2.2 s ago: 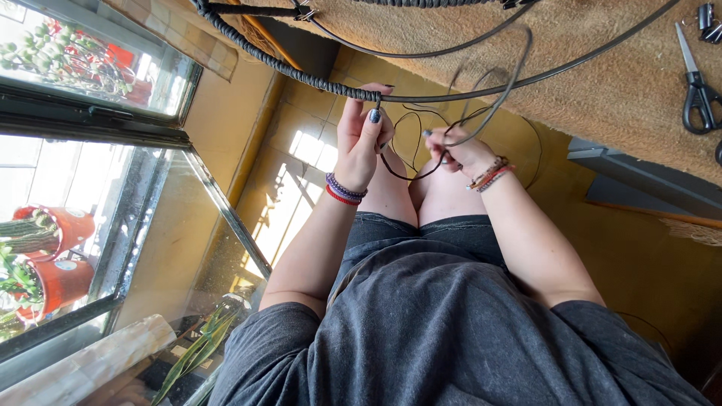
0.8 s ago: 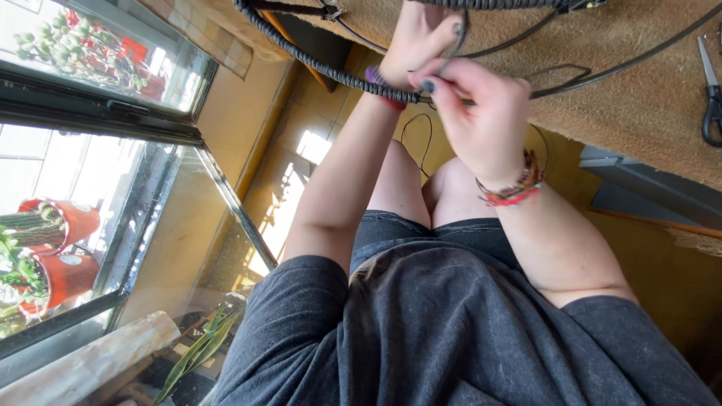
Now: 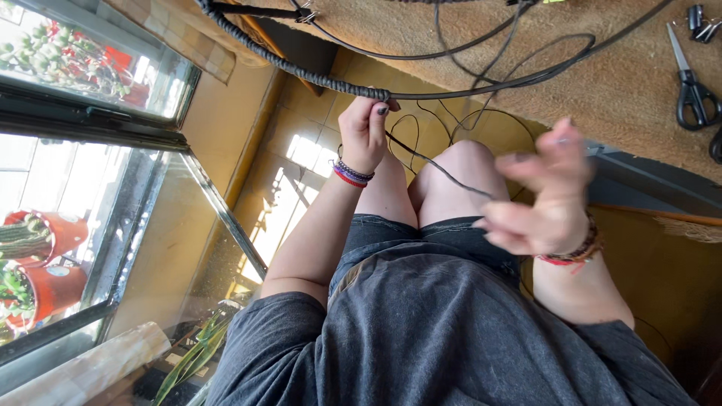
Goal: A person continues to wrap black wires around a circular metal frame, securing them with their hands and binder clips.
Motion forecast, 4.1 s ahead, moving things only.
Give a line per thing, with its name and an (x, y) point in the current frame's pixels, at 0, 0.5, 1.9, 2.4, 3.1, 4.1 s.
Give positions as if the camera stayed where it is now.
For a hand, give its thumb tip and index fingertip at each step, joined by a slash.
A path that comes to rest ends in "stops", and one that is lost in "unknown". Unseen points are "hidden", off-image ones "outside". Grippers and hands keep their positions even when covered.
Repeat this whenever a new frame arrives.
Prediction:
long black cord: (451, 178) (459, 105) (406, 138) (477, 118) (447, 157) (399, 92)
circular metal frame: (389, 65) (395, 65) (404, 48) (400, 56) (403, 53) (390, 63)
left hand: (378, 100)/(393, 107) (380, 103)/(393, 111) (358, 110)/(378, 99) (407, 120)/(385, 89) (373, 113)/(381, 105) (372, 111)/(382, 116)
right hand: (489, 234)/(494, 216) (449, 111)/(449, 121) (394, 199)/(390, 195) (478, 144)/(483, 167) (457, 174)/(447, 170) (424, 84)/(453, 96)

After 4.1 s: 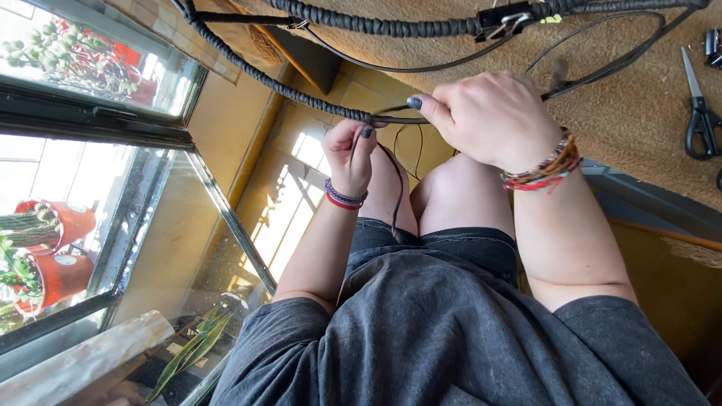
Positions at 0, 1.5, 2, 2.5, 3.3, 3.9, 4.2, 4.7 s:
long black cord: (397, 109) (376, 179) (422, 204) (507, 141) (397, 80) (431, 162) (466, 126) (427, 164)
circular metal frame: (389, 79) (386, 76) (388, 81) (393, 78) (401, 64) (401, 64) (396, 76) (402, 73)
left hand: (369, 126)/(379, 131) (352, 130)/(384, 128) (374, 124)/(388, 129) (373, 125)/(389, 126) (410, 52)/(430, 64) (370, 123)/(402, 120) (389, 124)/(405, 134) (386, 123)/(405, 119)
right hand: (421, 103)/(452, 115) (371, 230)/(370, 225) (458, 214)/(453, 225) (674, 130)/(669, 130) (465, 171)/(491, 184) (396, 207)/(389, 205) (507, 203)/(498, 216) (452, 242)/(462, 230)

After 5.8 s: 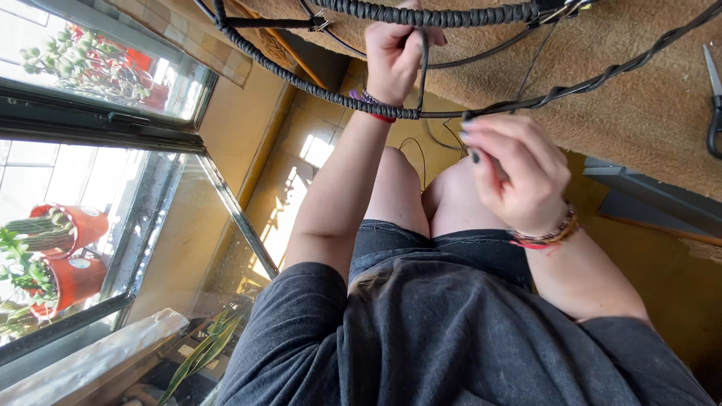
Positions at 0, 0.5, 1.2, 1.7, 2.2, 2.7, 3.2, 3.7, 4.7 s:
long black cord: (468, 114) (424, 158) (537, 179) (474, 158) (487, 108) (450, 139) (438, 169) (553, 154) (459, 73)
left hand: (421, 30)/(443, 41) (350, 144)/(355, 124) (410, 123)/(422, 135) (396, 131)/(405, 132) (435, 75)/(450, 80) (396, 93)/(382, 49) (429, 152)/(441, 141) (413, 132)/(429, 141) (433, 57)/(450, 61)
right hand: (479, 147)/(466, 136) (412, 199)/(404, 194) (685, 205)/(642, 219) (511, 165)/(497, 169) (487, 144)/(484, 143) (435, 177)/(428, 167) (463, 205)/(451, 208) (631, 161)/(641, 113) (433, 98)/(444, 104)

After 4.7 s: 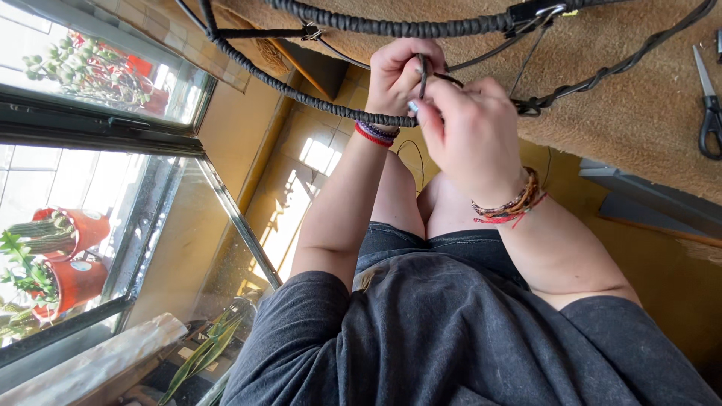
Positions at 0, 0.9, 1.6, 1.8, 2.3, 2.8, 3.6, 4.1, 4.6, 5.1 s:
long black cord: (446, 78) (507, 178) (512, 129) (418, 91) (475, 140) (483, 139) (443, 182) (460, 175) (487, 131) (423, 112)
circular metal frame: (412, 77) (396, 86) (380, 100) (376, 101) (384, 104) (398, 103) (395, 102) (404, 103) (402, 101) (393, 100)
left hand: (419, 62)/(437, 66) (390, 137)/(404, 140) (413, 93)/(432, 96) (419, 75)/(449, 78) (378, 168)/(409, 149) (414, 146)/(414, 170) (397, 175)/(415, 154) (404, 155)/(410, 165) (405, 145)/(412, 149) (418, 93)/(432, 98)
right hand: (419, 103)/(431, 108) (681, 159)/(631, 188) (415, 134)/(408, 124) (389, 121)/(393, 124) (483, 236)/(473, 218) (503, 175)/(512, 169) (440, 219)/(432, 217) (529, 154)/(517, 163) (488, 173)/(479, 166) (413, 130)/(423, 148)

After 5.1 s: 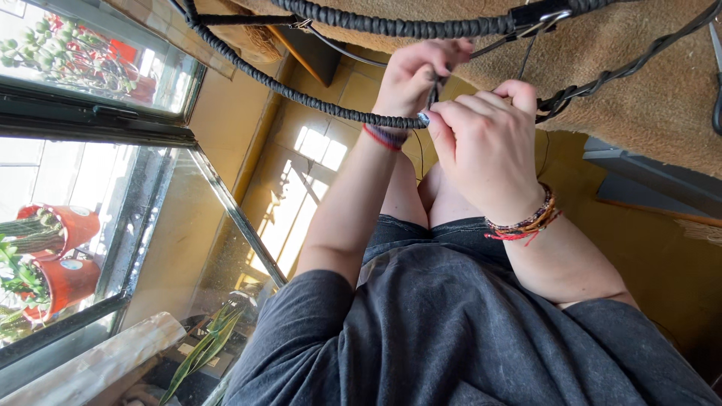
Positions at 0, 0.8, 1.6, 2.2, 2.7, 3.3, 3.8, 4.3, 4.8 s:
long black cord: (435, 90) (431, 140) (541, 106) (495, 110) (445, 118) (541, 108) (491, 113) (543, 111) (597, 196)
circular metal frame: (406, 77) (406, 80) (412, 80) (407, 80) (404, 79) (408, 79) (408, 76) (423, 66) (414, 71)
large black binder clip: (539, 16) (539, 16) (539, 16) (539, 16) (474, 131) (422, 122) (412, 123) stops
left hand: (431, 69)/(444, 75) (426, 141)/(437, 148) (416, 137)/(419, 141) (427, 126)/(435, 136) (421, 127)/(427, 123) (423, 126)/(427, 120) (406, 135)/(421, 142) (405, 139)/(414, 163) (557, 257)/(574, 259)
right hand: (429, 109)/(439, 128) (439, 164)/(435, 158) (426, 127)/(410, 128) unknown

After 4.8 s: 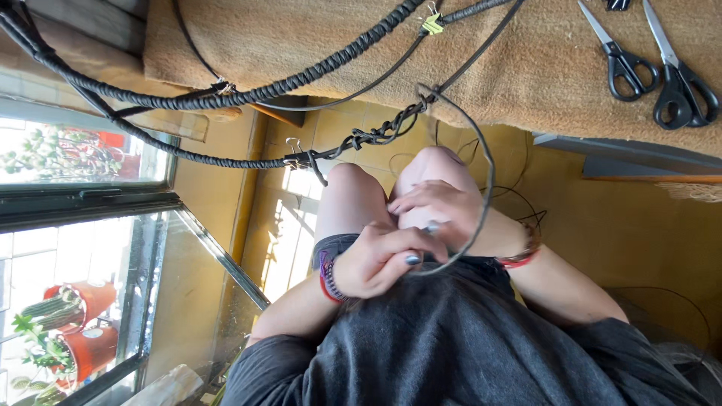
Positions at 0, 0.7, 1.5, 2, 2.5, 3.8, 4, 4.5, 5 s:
long black cord: (487, 186) (498, 148) (482, 140) (479, 150) (471, 144) (467, 162) (422, 112) (397, 149) (444, 139)
left hand: (420, 253)/(448, 251) (394, 216)/(400, 214) (396, 244)/(413, 242) (391, 229)/(403, 227) (406, 185)/(414, 178) (398, 188)/(399, 187) (385, 177)/(383, 174) (391, 181)/(401, 135) (385, 209)/(412, 172)
right hand: (432, 234)/(399, 208) (484, 200)/(453, 183) (431, 216)/(408, 210) (437, 202)/(407, 187) (438, 173)/(411, 159) (493, 91)/(484, 91) (471, 56)/(478, 41) (438, 172)/(426, 175) (426, 213)/(412, 214)

